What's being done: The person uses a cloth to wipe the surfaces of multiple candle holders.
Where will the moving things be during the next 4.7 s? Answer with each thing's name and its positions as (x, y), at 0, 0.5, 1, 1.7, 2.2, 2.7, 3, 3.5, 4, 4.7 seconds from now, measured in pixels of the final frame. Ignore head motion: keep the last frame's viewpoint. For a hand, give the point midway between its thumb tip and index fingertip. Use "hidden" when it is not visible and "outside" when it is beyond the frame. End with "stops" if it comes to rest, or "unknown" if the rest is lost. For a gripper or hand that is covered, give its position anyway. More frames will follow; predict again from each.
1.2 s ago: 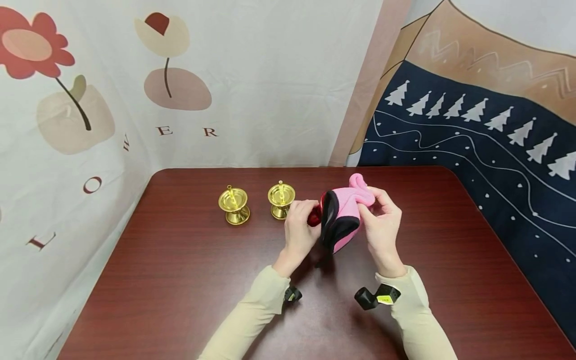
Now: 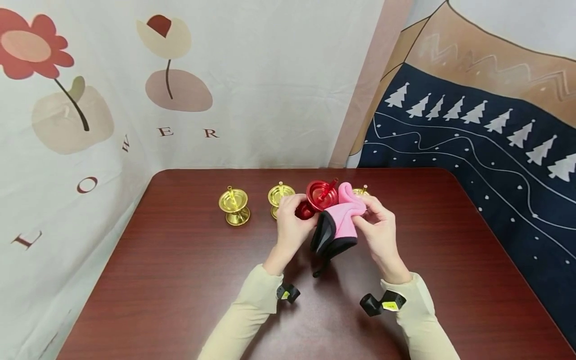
red candle holder: (317, 200) (320, 198) (320, 199) (325, 205) (321, 203) (320, 199) (320, 198) (322, 203) (331, 212) (330, 205)
pink cloth with black edging: (338, 222) (334, 228) (337, 231) (346, 224) (351, 222) (342, 230) (339, 232) (349, 219) (353, 208) (353, 205)
left hand: (307, 205) (308, 202) (307, 201) (314, 209) (311, 207) (308, 203) (307, 201) (313, 210) (320, 218) (318, 212)
right hand: (345, 204) (335, 202) (338, 210) (346, 199) (349, 201) (338, 209) (333, 208) (351, 201) (346, 190) (341, 182)

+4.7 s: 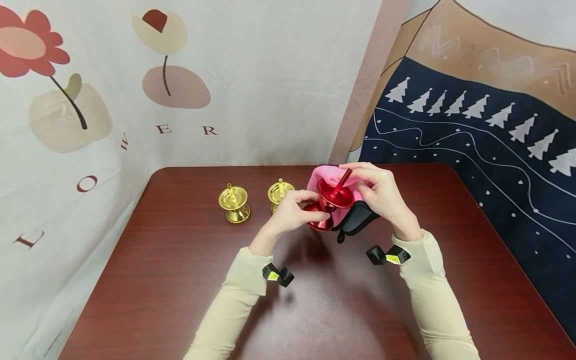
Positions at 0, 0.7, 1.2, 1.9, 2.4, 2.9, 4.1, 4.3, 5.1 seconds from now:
red candle holder: (330, 202) (316, 182) (324, 178) (329, 171) (330, 169) (329, 167) (322, 163) (319, 164) (313, 162)
pink cloth with black edging: (354, 202) (340, 216) (336, 213) (338, 208) (336, 207) (335, 207) (332, 207) (333, 215) (325, 210)
left hand: (318, 209) (308, 191) (314, 194) (314, 188) (308, 188) (307, 182) (298, 181) (293, 181) (289, 179)
right hand: (341, 179) (344, 189) (340, 185) (345, 182) (342, 182) (340, 182) (332, 190) (335, 195) (320, 194)

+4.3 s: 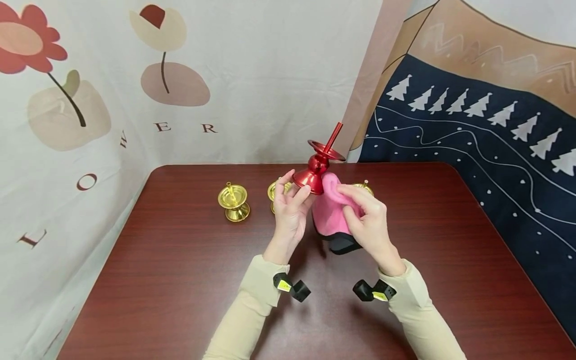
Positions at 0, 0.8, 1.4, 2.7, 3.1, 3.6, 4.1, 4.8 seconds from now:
red candle holder: (320, 163) (314, 161) (315, 162) (315, 167) (320, 167) (316, 186) (320, 167) (313, 166)
pink cloth with black edging: (333, 214) (325, 209) (324, 202) (331, 206) (326, 205) (324, 204) (328, 216) (329, 217)
left hand: (293, 179) (289, 178) (294, 180) (299, 188) (304, 189) (307, 194) (300, 191) (292, 185)
right hand: (335, 195) (320, 193) (323, 177) (328, 181) (316, 179) (317, 170) (316, 184) (318, 189)

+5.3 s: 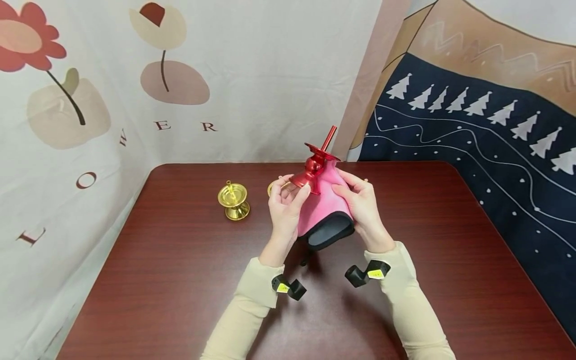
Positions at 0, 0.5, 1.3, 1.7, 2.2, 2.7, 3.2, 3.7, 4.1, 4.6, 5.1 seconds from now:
red candle holder: (316, 165) (314, 164) (307, 164) (313, 175) (309, 182) (314, 178) (325, 183) (328, 190) (325, 193) stops
pink cloth with black edging: (325, 210) (332, 220) (332, 216) (331, 214) (331, 223) (352, 239) (360, 246) (363, 250) stops
left hand: (293, 182) (290, 183) (289, 185) (300, 186) (304, 188) (310, 183) (319, 187) (319, 195) (316, 198) stops
right hand: (327, 176) (324, 190) (330, 187) (327, 185) (324, 196) (353, 208) (363, 218) (365, 223) stops

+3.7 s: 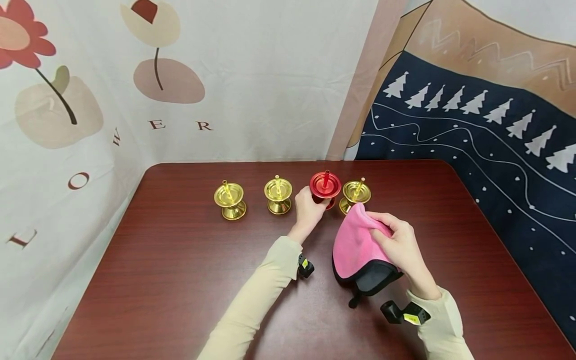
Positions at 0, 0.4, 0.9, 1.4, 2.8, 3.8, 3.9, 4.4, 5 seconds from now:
pink cloth with black edging: (360, 249) (358, 251) (359, 251) (358, 251) (354, 243) (352, 238) (352, 238) (352, 239) (348, 236)
left hand: (316, 194) (313, 197) (312, 200) (313, 200) (284, 216) (271, 204) stops
right hand: (362, 222) (361, 224) (360, 225) (360, 225) (357, 216) (357, 214) stops

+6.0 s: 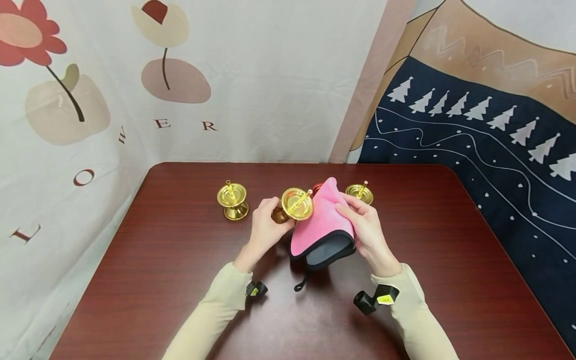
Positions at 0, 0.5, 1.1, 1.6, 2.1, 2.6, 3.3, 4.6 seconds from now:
pink cloth with black edging: (324, 226) (323, 218) (317, 215) (316, 216) (325, 205) (318, 214) (319, 211) (331, 213)
gold candle holder: (292, 207) (295, 207) (299, 200) (300, 203) (300, 204) (301, 197) stops
left hand: (282, 217) (284, 216) (290, 209) (295, 207) (291, 209) (291, 204) stops
right hand: (329, 199) (326, 194) (316, 198) (318, 196) (332, 189) (319, 196) (326, 199) (327, 205)

